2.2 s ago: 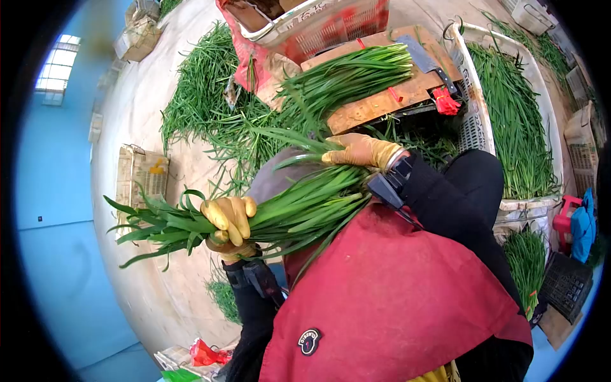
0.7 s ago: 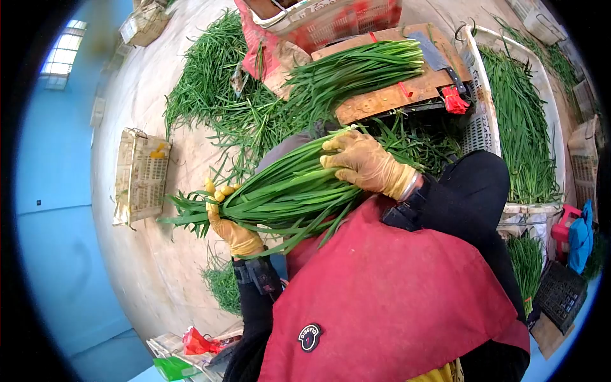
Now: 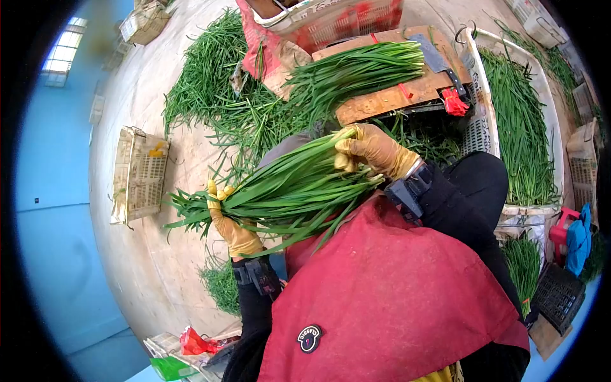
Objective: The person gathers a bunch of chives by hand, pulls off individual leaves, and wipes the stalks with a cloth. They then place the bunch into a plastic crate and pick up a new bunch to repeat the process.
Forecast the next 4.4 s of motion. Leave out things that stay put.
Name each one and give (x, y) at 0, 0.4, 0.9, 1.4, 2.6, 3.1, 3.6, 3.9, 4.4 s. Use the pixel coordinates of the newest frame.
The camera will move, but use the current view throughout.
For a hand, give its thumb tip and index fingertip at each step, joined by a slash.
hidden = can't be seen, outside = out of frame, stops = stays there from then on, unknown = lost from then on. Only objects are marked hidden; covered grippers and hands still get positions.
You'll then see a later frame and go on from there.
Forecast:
left hand: (210, 197)/(210, 182) (211, 194)/(211, 182) (211, 196)/(214, 182) (213, 196)/(215, 183) (212, 205)/(213, 191) (216, 200)/(218, 190) (220, 196)/(226, 195) stops
right hand: (339, 144)/(330, 146) (370, 112)/(361, 112) (358, 120)/(350, 121) (342, 156)/(357, 152) (344, 156)/(346, 160) (360, 152)/(356, 156) (381, 137)/(383, 152) (356, 158)/(366, 159) (381, 157)/(378, 150)

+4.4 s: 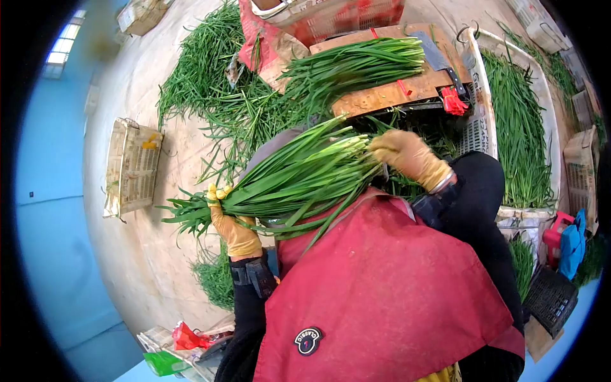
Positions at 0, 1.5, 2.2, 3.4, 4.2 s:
right hand: (378, 155)/(375, 147) (397, 144)/(397, 137) (360, 175)/(358, 177) (359, 168)/(359, 168) (389, 145)/(383, 142)

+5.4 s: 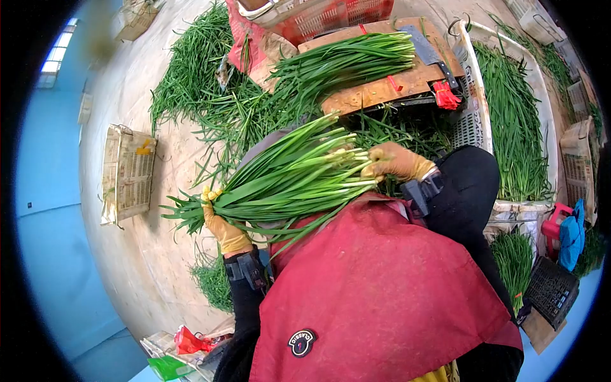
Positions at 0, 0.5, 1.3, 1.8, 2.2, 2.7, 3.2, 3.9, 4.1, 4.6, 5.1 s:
bunch of green chives: (273, 185) (272, 183) (270, 183) (271, 175) (274, 176) (271, 176) (265, 175) (263, 173) (267, 171) (260, 173) (257, 173)
left hand: (203, 199)/(206, 187) (200, 202)/(202, 192) (195, 197)/(200, 192) (198, 188)/(203, 180) (197, 188)/(203, 182) (193, 195)/(199, 183) (190, 186)/(200, 179) (190, 186)/(194, 176) (188, 184)/(195, 180) stops
right hand: (366, 170)/(364, 168) (374, 166)/(368, 161) (347, 161)/(342, 151) (377, 155)/(374, 154) (362, 161)/(357, 155) (388, 156)/(383, 144) (360, 193)/(352, 183) (357, 187)/(351, 179) (356, 179)/(354, 173) (398, 162)/(392, 156) (352, 172)/(353, 180)

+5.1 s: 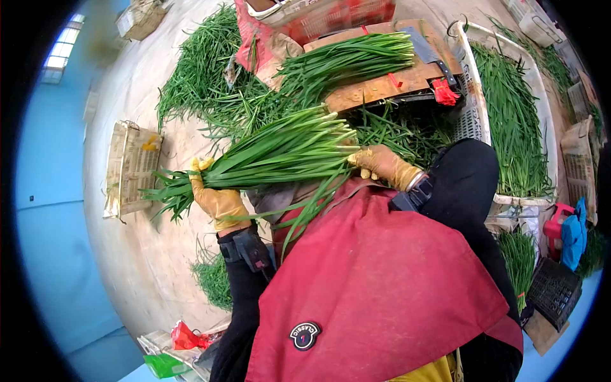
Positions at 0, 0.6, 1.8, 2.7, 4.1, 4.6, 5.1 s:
bunch of green chives: (263, 158) (263, 158) (268, 160) (265, 160) (308, 117) (292, 137) (315, 107)
left hand: (193, 166)/(199, 162) (191, 169)/(194, 162) (188, 172)/(196, 176) (187, 174)/(195, 176) (209, 77)/(225, 78) (191, 112)/(208, 107) (174, 84)/(197, 118)
right hand: (353, 158)/(354, 167) (392, 135)/(390, 137) (359, 120)/(357, 124) (332, 131)/(328, 133) (373, 136)/(368, 122) (368, 138)/(366, 135) (379, 126)/(350, 137)

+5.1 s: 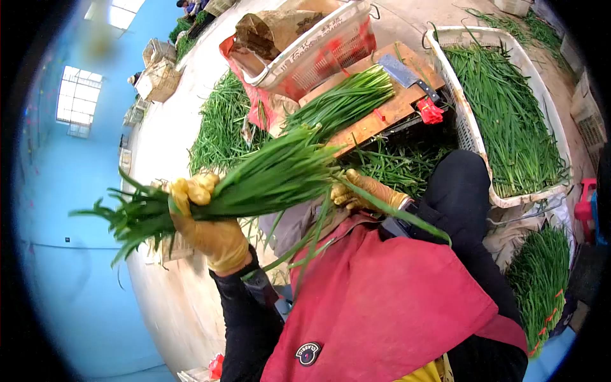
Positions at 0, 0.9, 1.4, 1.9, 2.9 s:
bunch of green chives: (250, 186) (314, 215) (320, 208) (341, 199) (358, 201)
left hand: (175, 191)/(190, 204) (252, 265)/(258, 251) (307, 212)/(332, 185) (332, 207)/(357, 202) (338, 221)/(359, 204)
right hand: (349, 169)/(332, 183) (352, 134)/(327, 135) (346, 155)/(312, 155) (376, 116)/(353, 117) (457, 79)/(437, 71)

